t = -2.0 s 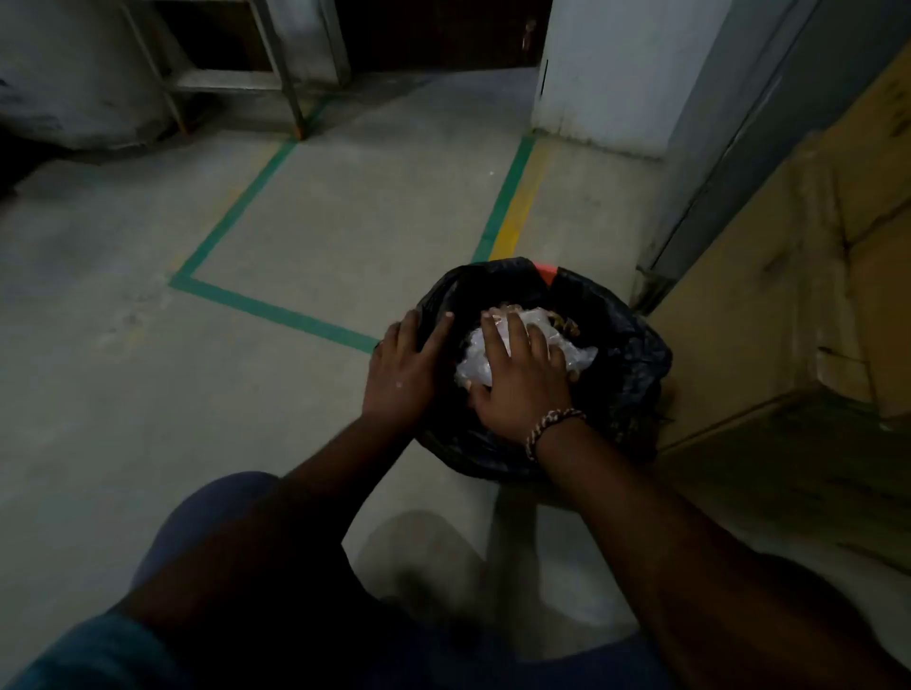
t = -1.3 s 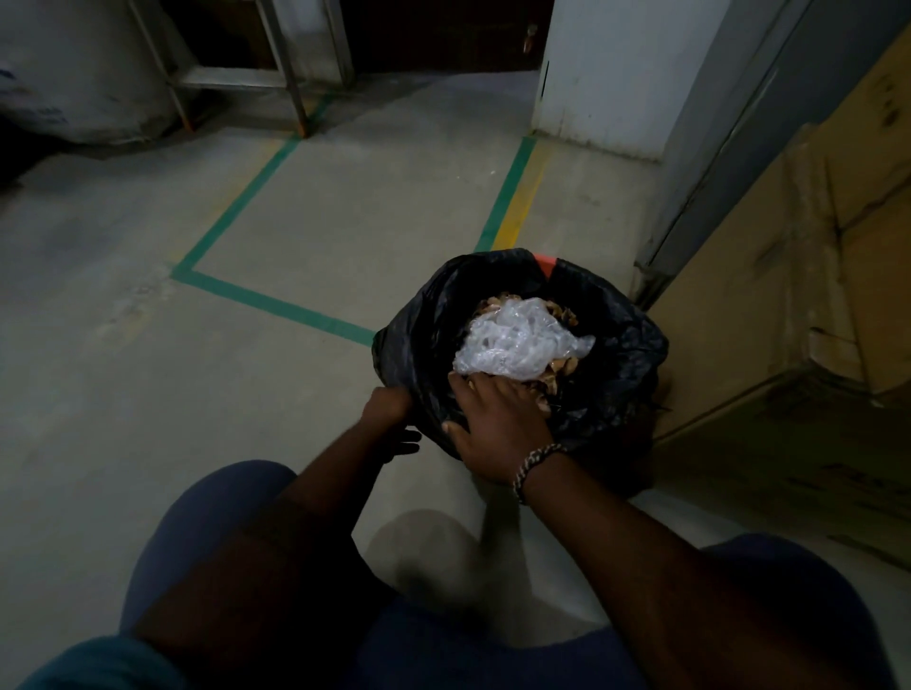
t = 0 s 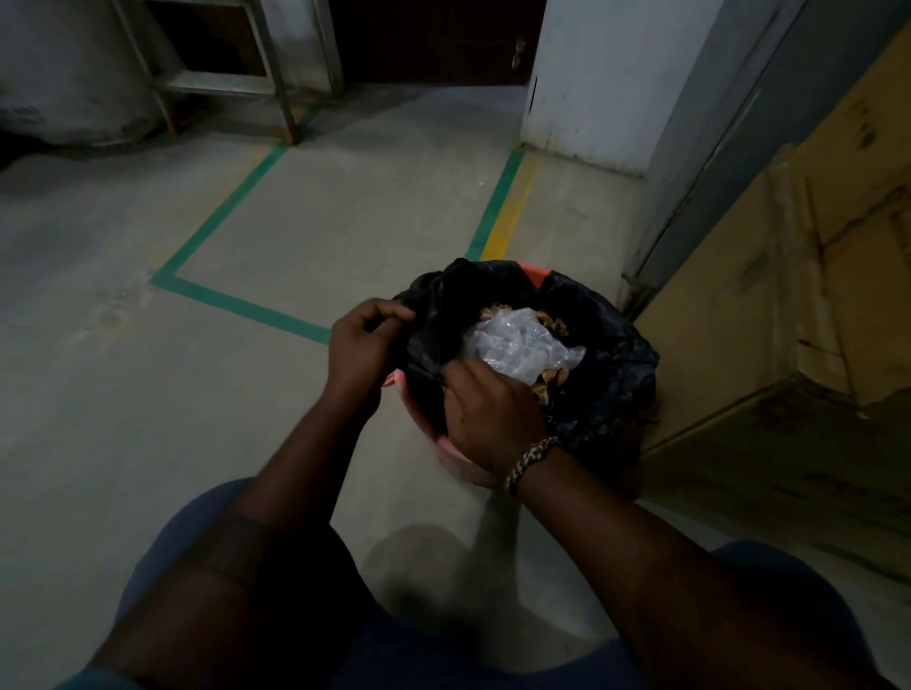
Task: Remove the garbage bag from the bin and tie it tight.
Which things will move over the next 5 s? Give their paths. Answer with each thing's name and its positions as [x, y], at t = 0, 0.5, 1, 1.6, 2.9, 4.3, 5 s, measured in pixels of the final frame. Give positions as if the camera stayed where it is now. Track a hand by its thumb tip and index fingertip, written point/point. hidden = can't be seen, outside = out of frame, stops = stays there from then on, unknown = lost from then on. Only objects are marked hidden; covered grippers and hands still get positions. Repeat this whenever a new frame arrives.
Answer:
left hand: [402, 330]/[414, 319] [411, 353]/[425, 333] [422, 324]/[428, 334] [445, 302]/[465, 295] [482, 273]/[490, 301] [488, 293]/[499, 287] [486, 275]/[497, 255]
right hand: [448, 381]/[451, 378] [465, 352]/[466, 346] [452, 367]/[446, 362] [462, 337]/[463, 263] [533, 365]/[526, 346] [546, 323]/[542, 313] [577, 353]/[582, 352]

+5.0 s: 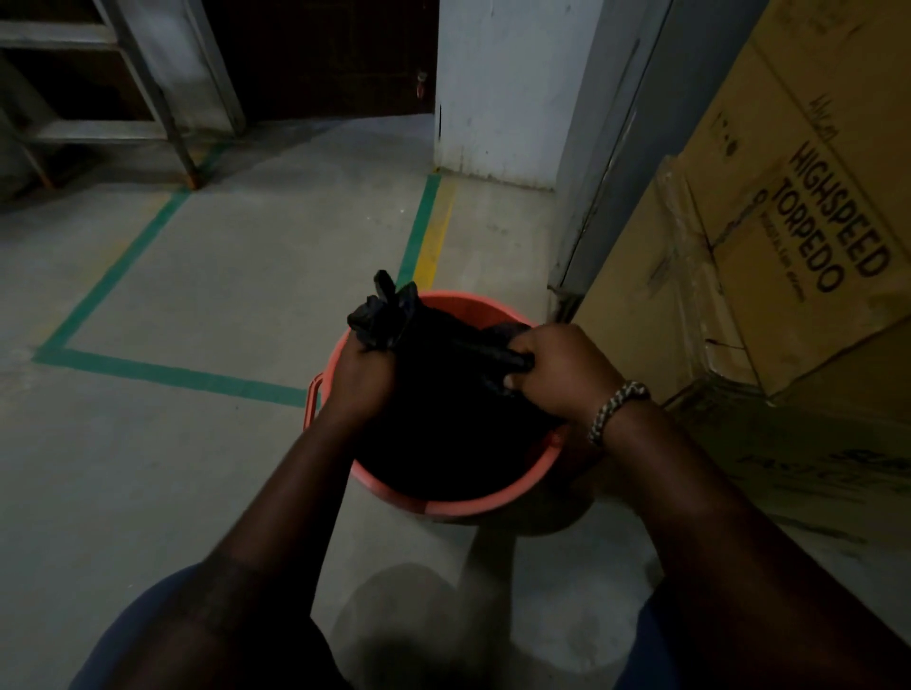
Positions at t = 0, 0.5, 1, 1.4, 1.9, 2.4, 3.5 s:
black garbage bag: [448, 398] [450, 413] [450, 401] [454, 411] [453, 404] [470, 409] [461, 443]
left hand: [400, 316]/[410, 293] [448, 342]/[463, 326] [422, 316]/[431, 287] [482, 377]/[482, 340] [445, 343]/[427, 301] [498, 374]/[497, 359] [472, 370]/[466, 348]
right hand: [507, 381]/[511, 380] [469, 344]/[450, 312] [513, 365]/[505, 350] [475, 336]/[454, 328] [478, 364]/[465, 349] [475, 373]/[455, 343] [463, 404]/[455, 401]

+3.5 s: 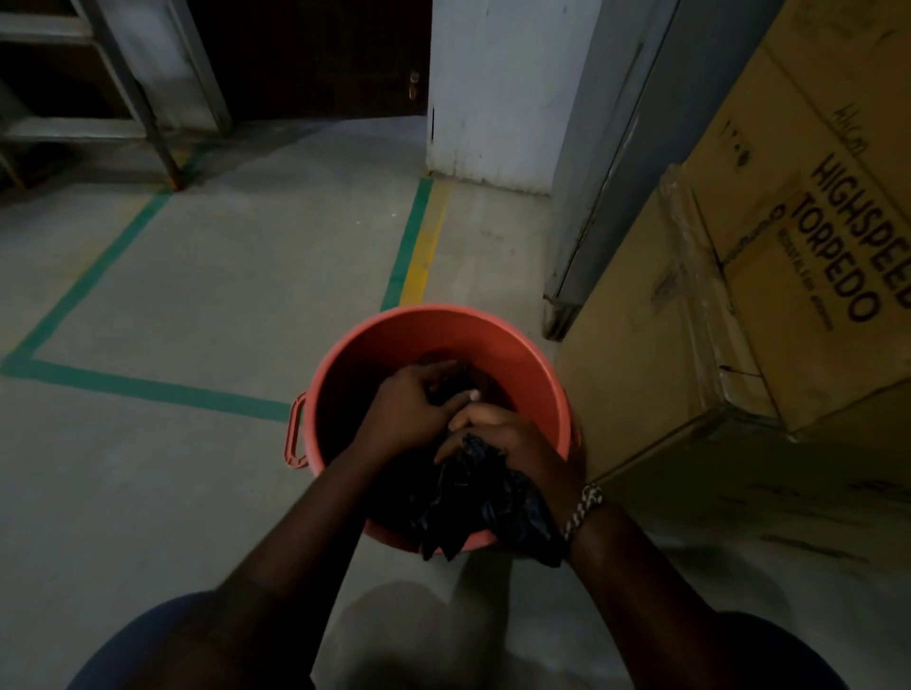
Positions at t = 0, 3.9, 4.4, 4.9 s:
black garbage bag: [455, 477] [446, 431] [415, 453] [458, 458]
left hand: [467, 395]/[461, 369] [502, 489]/[456, 394] unknown
right hand: [458, 435]/[448, 433] [455, 398]/[455, 401] [423, 419]/[432, 419] [484, 362]/[476, 350]

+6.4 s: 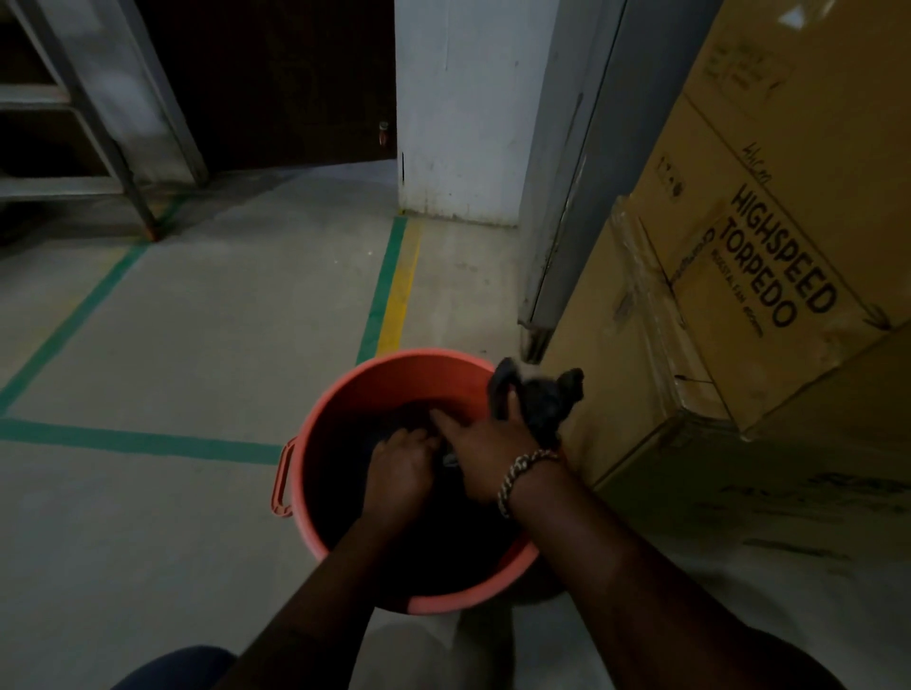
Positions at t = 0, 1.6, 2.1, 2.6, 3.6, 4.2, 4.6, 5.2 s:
black garbage bag: [441, 491] [408, 486] [433, 503] [462, 550] [466, 551] [461, 544] stops
red plastic bin: [427, 481] [427, 481] [445, 491] [474, 531] stops
left hand: [439, 465]/[434, 462] [453, 456]/[448, 450] unknown

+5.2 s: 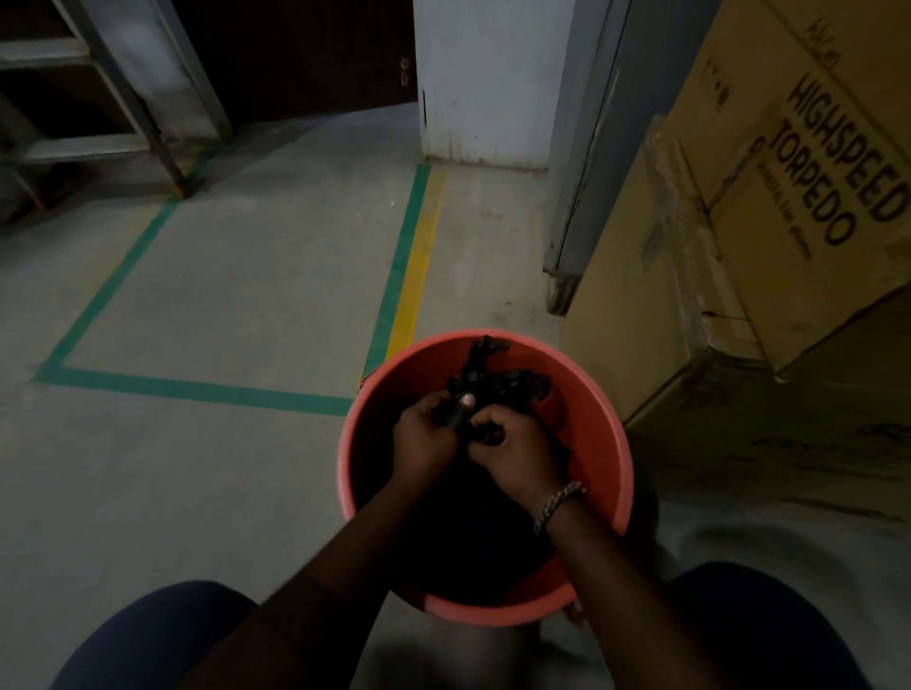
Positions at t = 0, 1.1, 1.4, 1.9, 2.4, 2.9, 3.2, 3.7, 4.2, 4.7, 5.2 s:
left hand: [470, 402]/[466, 406] [475, 432]/[494, 427] [478, 423]/[488, 432] [476, 419]/[481, 441] [475, 444]/[488, 438] [479, 424]/[479, 419] [455, 403]/[462, 410] [468, 392]/[469, 420] [477, 399]/[473, 427] [475, 414]/[481, 406] [478, 429]/[493, 394]
right hand: [485, 441]/[472, 429] [500, 429]/[469, 397] [500, 415]/[496, 423] [523, 406]/[517, 349] [488, 434]/[489, 433] [518, 400]/[515, 393] [474, 435]/[461, 417] [466, 441]/[466, 431] [473, 436]/[471, 434] [485, 432]/[488, 433] [493, 433]/[494, 431]

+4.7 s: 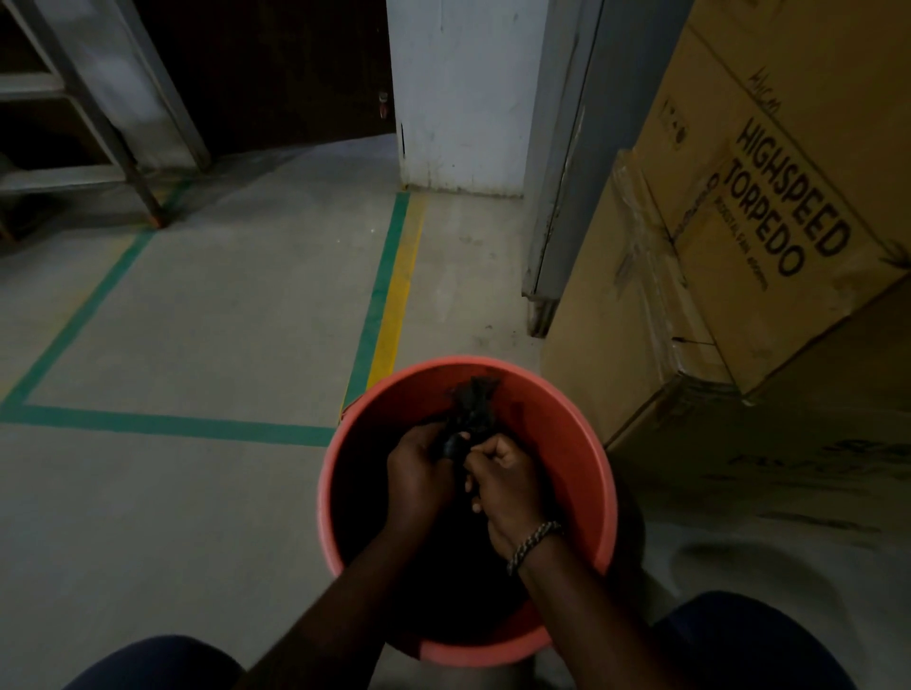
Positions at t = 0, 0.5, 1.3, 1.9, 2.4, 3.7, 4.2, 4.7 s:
left hand: [457, 443]/[463, 435] [461, 458]/[474, 422] [453, 450]/[453, 422] [460, 452]/[453, 430] [456, 445]/[450, 428] [475, 467]/[481, 441] [475, 475]/[473, 443] [465, 484]/[471, 429]
right hand: [468, 461]/[471, 462] [476, 461]/[477, 459] [475, 460]/[481, 456] [480, 455]/[480, 448] [483, 455]/[480, 450] [477, 452]/[495, 461] [478, 458]/[491, 468] [462, 486]/[472, 449]

